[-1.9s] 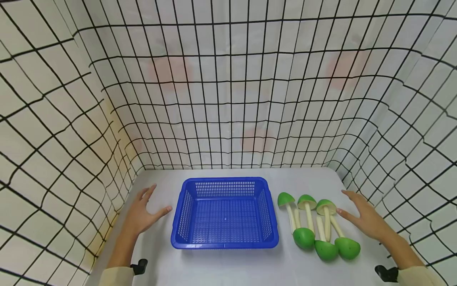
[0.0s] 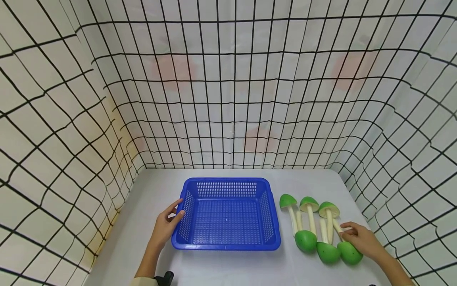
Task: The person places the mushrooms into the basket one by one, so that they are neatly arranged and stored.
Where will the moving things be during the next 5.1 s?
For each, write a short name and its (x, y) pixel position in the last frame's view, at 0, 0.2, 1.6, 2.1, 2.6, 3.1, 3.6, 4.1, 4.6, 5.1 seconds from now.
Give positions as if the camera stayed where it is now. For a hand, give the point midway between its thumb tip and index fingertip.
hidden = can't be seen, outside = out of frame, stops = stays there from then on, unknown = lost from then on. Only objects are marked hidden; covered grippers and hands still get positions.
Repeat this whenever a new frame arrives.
green-capped toy mushroom: (346, 243) (346, 243) (348, 235) (340, 227) (325, 217) (309, 210) (294, 205) (282, 202) (268, 203) (254, 205)
right hand: (341, 228) (343, 228) (346, 218) (338, 210) (325, 201) (311, 194) (296, 189) (284, 188) (270, 188) (257, 191)

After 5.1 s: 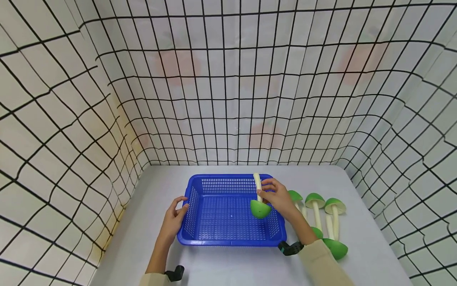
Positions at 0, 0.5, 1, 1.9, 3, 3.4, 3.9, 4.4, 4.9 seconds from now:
green-capped toy mushroom: (260, 201) (246, 204) (234, 207) (221, 211) (209, 216) (206, 219) (204, 220) stops
right hand: (262, 187) (249, 190) (237, 194) (224, 198) (212, 204) (209, 207) (207, 208) stops

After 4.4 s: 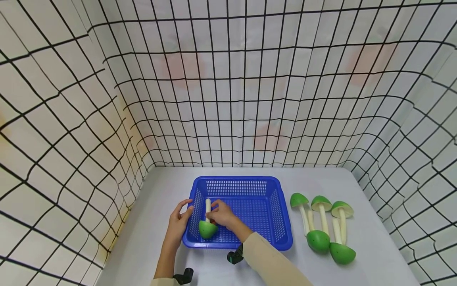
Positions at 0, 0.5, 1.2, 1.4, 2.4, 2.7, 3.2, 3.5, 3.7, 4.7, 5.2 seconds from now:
right hand: (211, 210) (211, 212) (212, 211) (217, 211) (249, 202) (258, 200) (270, 199) (279, 198) (284, 197) (319, 198) (331, 203)

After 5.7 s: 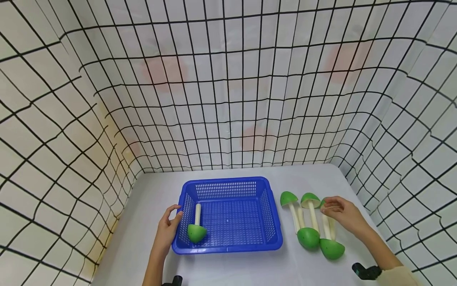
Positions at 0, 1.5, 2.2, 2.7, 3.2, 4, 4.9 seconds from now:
green-capped toy mushroom: (331, 222) (332, 214) (334, 212) (335, 207) (334, 204) (320, 196) (305, 191)
right hand: (325, 205) (335, 219) (337, 217) (338, 212) (335, 209) (323, 200) (310, 194)

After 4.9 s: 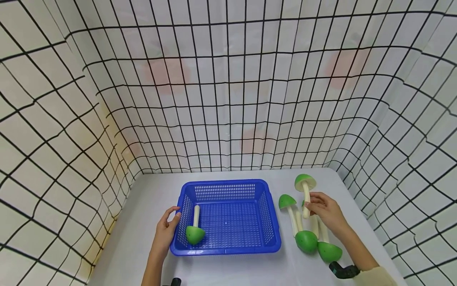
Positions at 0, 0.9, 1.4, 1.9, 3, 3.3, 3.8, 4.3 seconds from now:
green-capped toy mushroom: (306, 191) (293, 186) (285, 185) (277, 186) (255, 192) (252, 193) (245, 194) (236, 197)
right hand: (308, 197) (296, 193) (288, 193) (280, 193) (258, 198) (255, 199) (248, 201) (240, 203)

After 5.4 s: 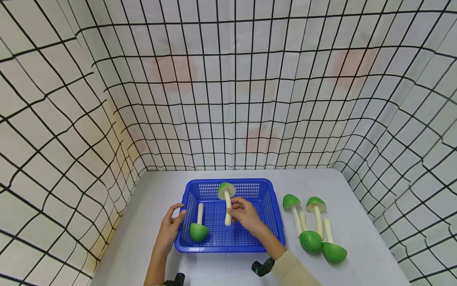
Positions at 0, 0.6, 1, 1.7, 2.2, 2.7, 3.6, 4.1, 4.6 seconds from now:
green-capped toy mushroom: (228, 199) (221, 201) (218, 203) (213, 210) (211, 212) stops
right hand: (231, 205) (224, 207) (221, 210) (217, 215) (214, 218) (215, 219) (217, 221) (218, 220) (227, 213)

